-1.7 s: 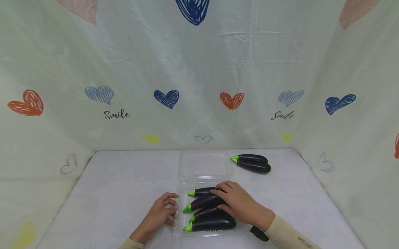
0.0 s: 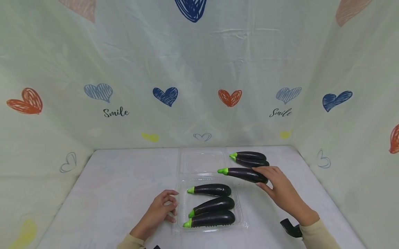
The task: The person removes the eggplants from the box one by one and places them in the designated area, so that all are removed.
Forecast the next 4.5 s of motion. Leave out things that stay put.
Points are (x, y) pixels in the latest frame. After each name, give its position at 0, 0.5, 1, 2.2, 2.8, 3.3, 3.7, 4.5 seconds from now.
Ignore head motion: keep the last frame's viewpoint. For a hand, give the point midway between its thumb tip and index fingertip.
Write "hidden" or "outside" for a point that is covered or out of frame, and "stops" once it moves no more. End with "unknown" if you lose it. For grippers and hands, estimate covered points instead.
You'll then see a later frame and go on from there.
dark purple eggplant with green stem: (245, 174) (258, 172) (259, 175) (251, 171) stops
right hand: (255, 178) (269, 178) (268, 179) (258, 175) (228, 196) (218, 218) (220, 222) (221, 222)

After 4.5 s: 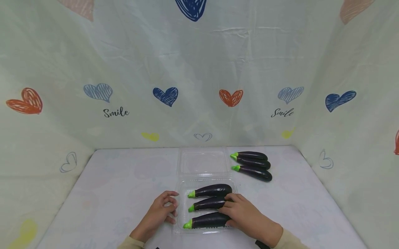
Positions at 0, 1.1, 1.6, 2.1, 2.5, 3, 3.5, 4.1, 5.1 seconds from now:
dark purple eggplant with green stem: (211, 221) (211, 215) (212, 210) (218, 198) (227, 189) (239, 183) (250, 180) (257, 178) (255, 181)
right hand: (221, 223) (222, 215) (225, 208) (232, 198) (239, 192) (249, 186) (260, 183) (266, 182) (264, 184)

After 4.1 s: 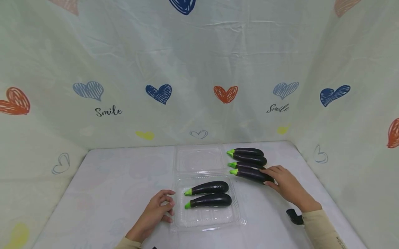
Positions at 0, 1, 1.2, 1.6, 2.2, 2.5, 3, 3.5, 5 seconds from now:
dark purple eggplant with green stem: (253, 175) (251, 178) (251, 178) (250, 182) (249, 187) (247, 191) (256, 197) stops
dark purple eggplant with green stem: (210, 200) (210, 200) (210, 200) (210, 200) (210, 200) (210, 200) (210, 200) (208, 201) (218, 193)
right hand: (263, 178) (260, 180) (260, 181) (259, 181) (251, 186) (244, 187) (220, 201) (213, 206) (226, 195)

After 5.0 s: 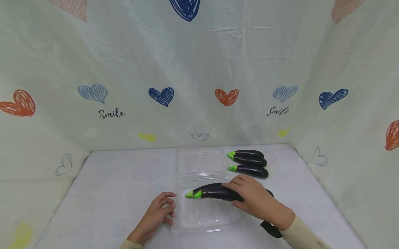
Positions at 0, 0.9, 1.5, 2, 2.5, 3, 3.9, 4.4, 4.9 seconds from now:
dark purple eggplant with green stem: (219, 194) (251, 177) (254, 180) stops
right hand: (227, 196) (257, 181) (260, 183) (259, 183) (257, 182) (243, 183) (215, 194) (210, 195) (208, 195)

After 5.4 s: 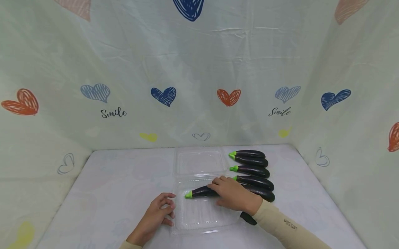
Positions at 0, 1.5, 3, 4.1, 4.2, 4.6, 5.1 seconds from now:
dark purple eggplant with green stem: (208, 192) (209, 199) (245, 191) (257, 194) (258, 194) (261, 197) (257, 202)
right hand: (211, 198) (216, 203) (252, 195) (265, 201) (265, 201) (268, 203) (265, 208)

